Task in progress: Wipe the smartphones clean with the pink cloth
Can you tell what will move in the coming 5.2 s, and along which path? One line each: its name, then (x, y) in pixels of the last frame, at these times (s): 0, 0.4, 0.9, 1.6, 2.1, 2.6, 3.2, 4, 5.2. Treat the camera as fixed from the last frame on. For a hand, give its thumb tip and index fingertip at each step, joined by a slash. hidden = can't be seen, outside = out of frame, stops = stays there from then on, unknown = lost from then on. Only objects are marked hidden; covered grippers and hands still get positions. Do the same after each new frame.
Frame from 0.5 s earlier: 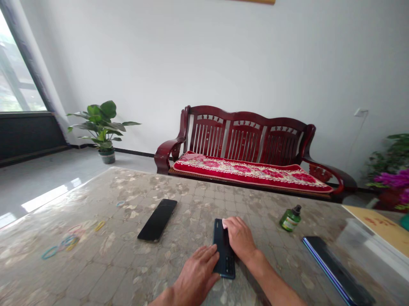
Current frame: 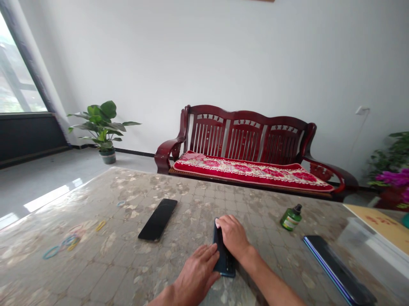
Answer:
dark blue smartphone: (223, 247) (224, 245) (224, 243) (224, 246) (222, 245) (211, 230) (212, 250) (325, 255) (343, 270)
small pink cloth: (218, 223) (235, 237) (242, 228) (253, 229) stops
left hand: (217, 274)/(222, 258) (215, 271)/(221, 255) (216, 271)/(225, 264) (220, 284)/(222, 255) (218, 272)/(224, 253) (193, 229)/(198, 227) (198, 225)/(194, 225) (209, 241)/(206, 232) (205, 242)/(207, 237)
right hand: (220, 226)/(213, 226) (241, 240)/(231, 238) (244, 229)/(233, 218) (230, 223)/(229, 220) (228, 219)/(228, 222) (220, 207)/(225, 223) (206, 269)/(203, 224) (321, 259)/(324, 238) (294, 245)/(288, 235)

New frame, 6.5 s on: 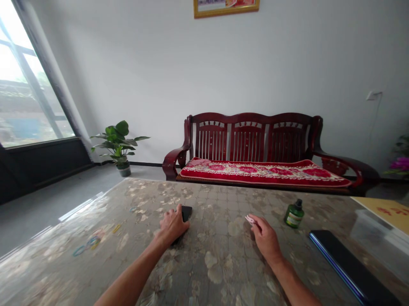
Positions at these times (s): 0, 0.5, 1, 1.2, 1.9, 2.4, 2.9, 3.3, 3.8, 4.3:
black smartphone: (178, 224) (210, 237) (222, 245) (222, 246) (220, 247) (221, 247) (222, 245) (227, 237) stops
small pink cloth: (251, 220) (251, 221) (252, 221) (251, 221) (251, 221) (252, 221) (251, 220) (250, 222) (233, 216) (228, 221)
left hand: (184, 222)/(180, 206) (215, 241)/(211, 214) (230, 246)/(224, 221) (224, 232)/(219, 221) (188, 220)/(182, 209) (211, 261)/(216, 232) (216, 276)/(226, 248) (226, 266)/(230, 239) (224, 263)/(231, 249) (224, 265)/(230, 250)
right hand: (254, 225)/(248, 217) (254, 223)/(248, 217) (254, 222)/(249, 217) (254, 222)/(249, 217) (255, 222)/(250, 218) (255, 221)/(251, 217) (254, 222)/(250, 218) (252, 225)/(247, 220) (236, 216)/(232, 216) (234, 223)/(229, 228)

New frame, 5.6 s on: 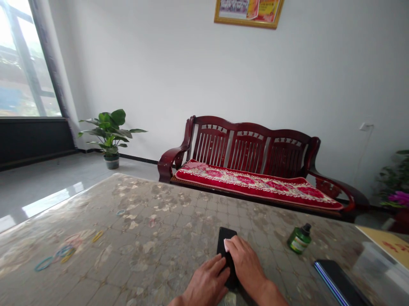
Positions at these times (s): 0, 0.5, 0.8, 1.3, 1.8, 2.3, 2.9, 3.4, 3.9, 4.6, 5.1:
small pink cloth: (228, 245) (226, 237) (226, 237) (227, 240) (228, 240) (229, 242) (232, 240) (233, 243) (227, 242) (223, 231) (221, 233)
right hand: (233, 249)/(226, 249) (231, 240)/(225, 244) (229, 238)/(224, 241) (232, 240)/(225, 244) (233, 241)/(227, 246) (235, 242)/(228, 246) (238, 241)/(231, 243) (239, 245)/(231, 247) (233, 244)/(226, 248) (227, 233)/(222, 238) (227, 234)/(221, 240)

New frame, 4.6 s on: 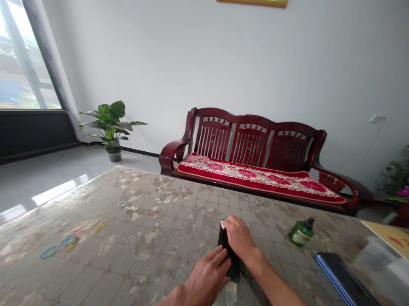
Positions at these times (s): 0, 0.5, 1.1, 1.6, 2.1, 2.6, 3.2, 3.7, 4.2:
small pink cloth: (224, 224) (222, 226) (225, 222) (230, 229) (234, 239) (229, 242) (222, 236) (223, 237) (228, 238)
right hand: (228, 226)/(223, 231) (228, 227)/(222, 232) (230, 224)/(225, 229) (236, 232)/(229, 235) (241, 240)/(233, 245) (235, 242)/(229, 248) (228, 237)/(222, 242) (229, 236)/(224, 243) (233, 240)/(226, 245)

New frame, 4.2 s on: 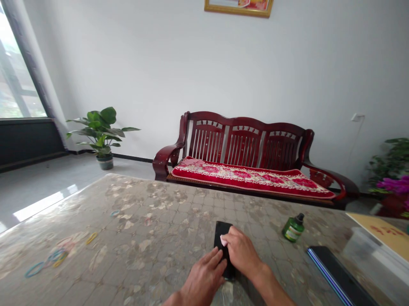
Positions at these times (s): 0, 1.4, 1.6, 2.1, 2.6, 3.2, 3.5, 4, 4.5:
black smartphone: (224, 250) (214, 228) (213, 230) (221, 248) stops
small pink cloth: (224, 240) (240, 225) (234, 227) (229, 236) (226, 224) (220, 226) (218, 232) (217, 235) (220, 239)
left hand: (224, 278)/(229, 264) (205, 240)/(206, 223) (209, 244)/(205, 229) (210, 271)/(219, 260) (216, 274)/(219, 265) (218, 275)/(218, 271) stops
right hand: (229, 240)/(222, 247) (241, 226)/(237, 222) (237, 229)/(231, 225) (235, 238)/(227, 243) (232, 226)/(226, 230) (226, 228)/(220, 232) (226, 233)/(219, 238) (223, 235)/(216, 240) (226, 238)/(220, 243)

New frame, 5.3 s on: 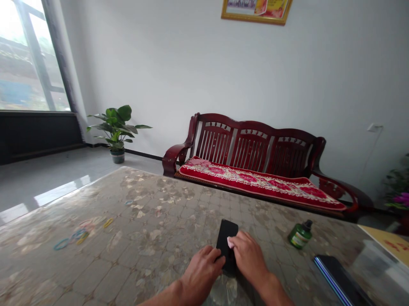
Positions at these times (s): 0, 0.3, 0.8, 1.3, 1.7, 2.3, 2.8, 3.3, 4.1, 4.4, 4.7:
small pink cloth: (231, 242) (233, 233) (231, 246) (233, 239) (231, 234) (229, 233) (230, 230) (229, 235) (229, 235) (229, 242) (231, 234)
left hand: (220, 272)/(221, 269) (221, 272)/(222, 269) (220, 272)/(222, 269) (220, 272)/(221, 270) (220, 268)/(223, 266) (202, 268)/(221, 257) (205, 270)/(224, 262) (205, 272)/(226, 260) (206, 274)/(229, 251) (206, 270)/(227, 245) (206, 269)/(227, 245)
right hand: (237, 243)/(230, 248) (238, 236)/(231, 239) (236, 247)/(230, 250) (237, 242)/(230, 240) (236, 238)/(228, 237) (233, 236)/(227, 238) (234, 231)/(228, 235) (234, 235)/(228, 240) (234, 236)/(228, 242) (233, 240)/(228, 245) (235, 235)/(229, 240)

